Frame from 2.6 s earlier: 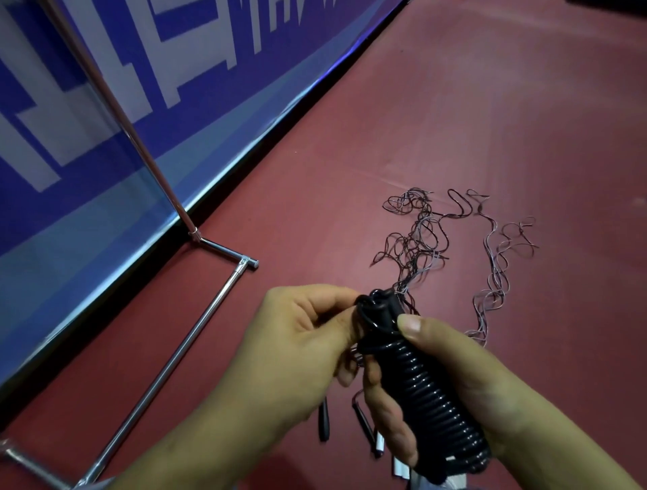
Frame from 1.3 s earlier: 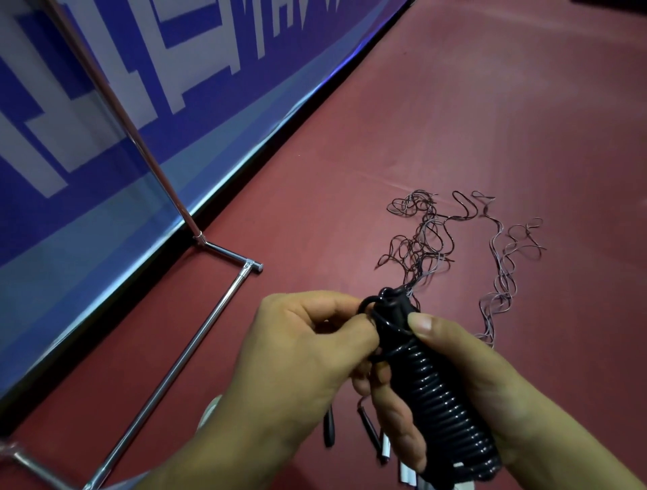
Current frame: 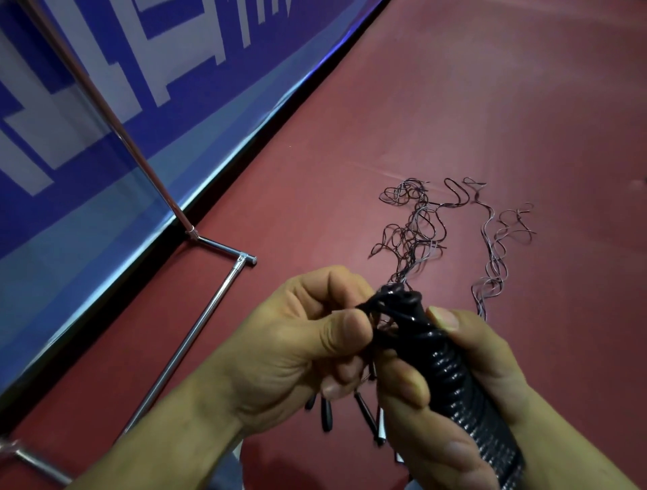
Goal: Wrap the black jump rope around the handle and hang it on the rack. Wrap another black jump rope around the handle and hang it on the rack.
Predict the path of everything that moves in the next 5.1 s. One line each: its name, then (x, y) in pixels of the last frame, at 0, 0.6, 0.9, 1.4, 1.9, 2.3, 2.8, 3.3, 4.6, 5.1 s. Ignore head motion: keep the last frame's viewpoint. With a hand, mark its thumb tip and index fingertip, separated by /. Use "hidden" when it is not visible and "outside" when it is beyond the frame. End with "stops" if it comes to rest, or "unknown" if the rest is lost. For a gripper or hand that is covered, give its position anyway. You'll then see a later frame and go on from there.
black jump rope: (445, 379) (439, 353) (418, 346) (411, 335) (405, 348) (386, 332) (122, 425) hidden hidden hidden
left hand: (379, 330)/(362, 320) (358, 319)/(348, 327) (334, 309)/(329, 316) (356, 325)/(349, 336) (383, 352)/(360, 365) (298, 264)/(307, 261) unknown
right hand: (402, 312)/(383, 391) (412, 283)/(383, 327) (391, 282)/(368, 322) (378, 302)/(394, 332) (381, 298)/(394, 335) (374, 267)/(354, 294) unknown

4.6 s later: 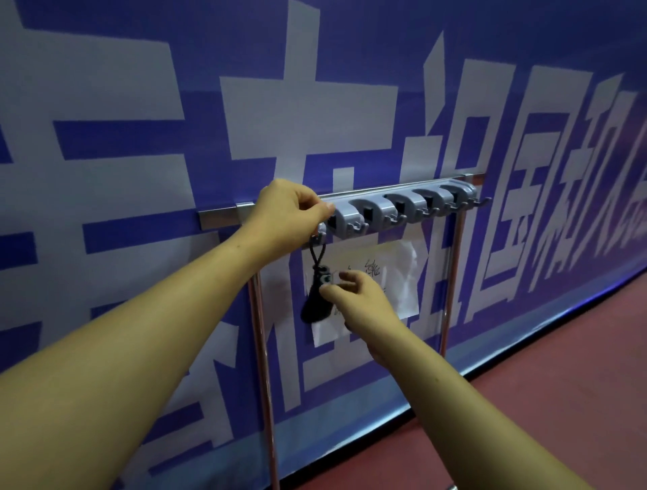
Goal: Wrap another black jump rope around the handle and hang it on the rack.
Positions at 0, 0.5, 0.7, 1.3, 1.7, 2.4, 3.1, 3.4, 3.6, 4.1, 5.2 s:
black jump rope: (317, 296) (340, 333) hidden hidden hidden hidden hidden hidden hidden hidden hidden
left hand: (329, 203)/(327, 219) (576, 417)/(562, 438) outside outside outside outside outside outside outside outside outside
right hand: (322, 285)/(333, 275) outside outside outside outside outside outside outside outside outside outside

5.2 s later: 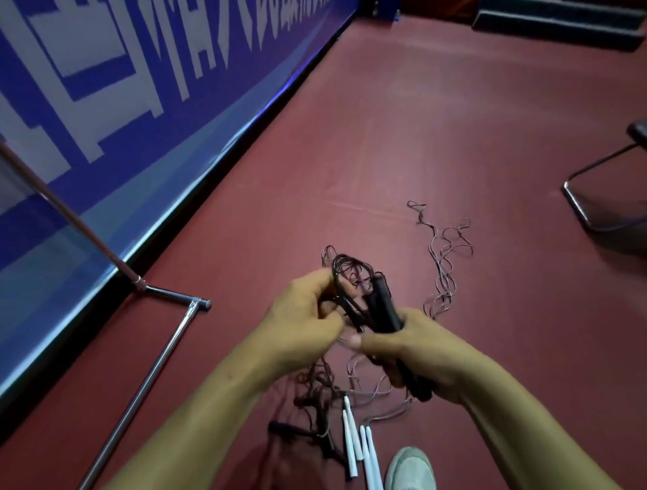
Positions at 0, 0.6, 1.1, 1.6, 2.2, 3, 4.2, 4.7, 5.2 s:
black jump rope: (392, 328) (407, 332) (454, 296) (397, 313) (531, 285) (459, 282) (320, 325) (267, 371) (277, 363)
left hand: (341, 313)/(354, 302) (324, 315)/(327, 328) (334, 329)/(330, 341) (354, 314)/(339, 329) (267, 334)/(257, 347) (285, 321)/(275, 340) (96, 322)/(34, 255) (226, 348)/(240, 326) (219, 314)/(200, 338)
right hand: (347, 342)/(362, 343) (367, 322)/(377, 329) (422, 267)/(426, 276) (349, 312)/(347, 307) (500, 252)/(512, 255) (418, 270)/(426, 265) (288, 340)/(289, 324) (229, 404)/(227, 392) (253, 389)/(271, 385)

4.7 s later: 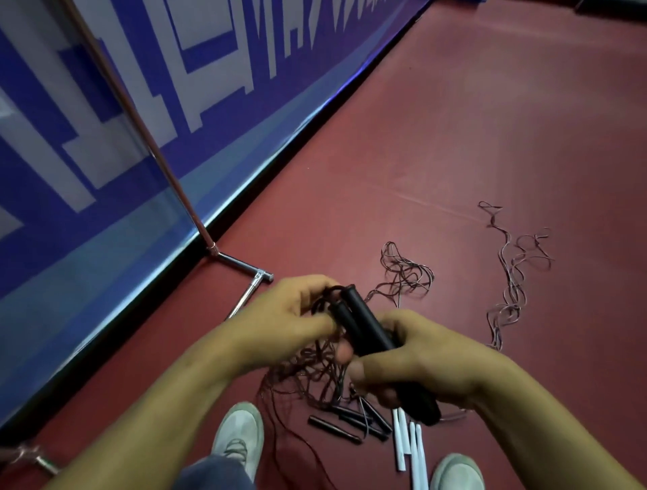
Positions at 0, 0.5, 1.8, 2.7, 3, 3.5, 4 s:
black jump rope: (379, 349) (385, 343) (443, 285) (487, 294) (468, 292) (442, 286) (519, 254)
left hand: (334, 319)/(349, 301) (330, 286)/(312, 306) (413, 325)/(416, 300) (442, 341)/(450, 372) (419, 338)/(408, 348) (403, 315)/(394, 322) (465, 346)/(451, 351)
right hand: (348, 372)/(343, 360) (361, 363)/(376, 362) (411, 270)/(418, 283) (481, 237)/(485, 268) (429, 259)/(430, 268) (410, 273)/(413, 279) (487, 236)/(490, 234)

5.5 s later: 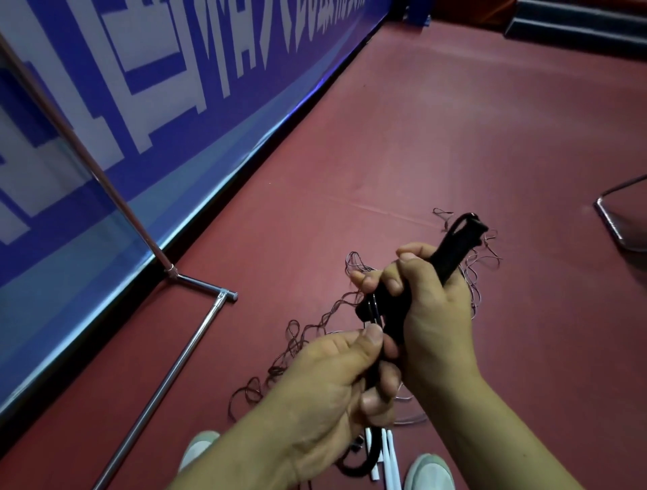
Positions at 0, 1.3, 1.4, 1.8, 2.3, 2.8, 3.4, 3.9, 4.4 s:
black jump rope: (425, 273) (396, 277) (396, 275) (404, 276) (385, 284) (382, 286) (368, 290) (357, 312) (373, 308)
left hand: (381, 324)/(397, 350) (384, 310)/(352, 259) (373, 306)/(335, 231) (376, 315)/(360, 249) (367, 311)/(359, 249) (357, 309)/(355, 251) (345, 310)/(343, 251) (366, 339)/(377, 278) (372, 329)/(369, 289)
right hand: (399, 255)/(400, 253) (398, 246)/(383, 267) (395, 242)/(380, 263) (399, 247)/(389, 256) (390, 250)/(340, 263) (373, 261)/(364, 257) (394, 344)/(387, 244) (342, 331)/(355, 303) (363, 326)/(365, 290)

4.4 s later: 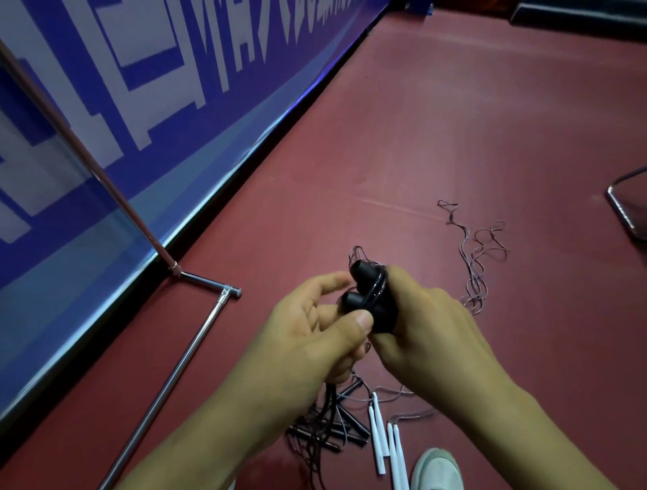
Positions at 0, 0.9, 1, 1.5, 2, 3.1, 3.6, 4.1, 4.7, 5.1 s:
black jump rope: (374, 301) (373, 316) (375, 310) (347, 348) (374, 328) (355, 349) (361, 366) (374, 359) (368, 358) (371, 372)
left hand: (373, 322)/(370, 282) (338, 313)/(347, 347) (340, 308)/(354, 347) (337, 300)/(317, 332) (302, 298)/(278, 326) (327, 317)/(319, 366) (318, 356)/(312, 360) (329, 355)/(319, 363) (337, 370)/(326, 420) (333, 366)/(326, 388)
right hand: (364, 319)/(366, 283) (366, 333)/(384, 325) (365, 330)/(381, 323) (366, 349)/(365, 336) (356, 350)/(386, 343) (367, 359)/(372, 341) (368, 391)/(371, 371) (371, 375)/(373, 368) (371, 381)/(378, 351) (372, 392)/(375, 372)

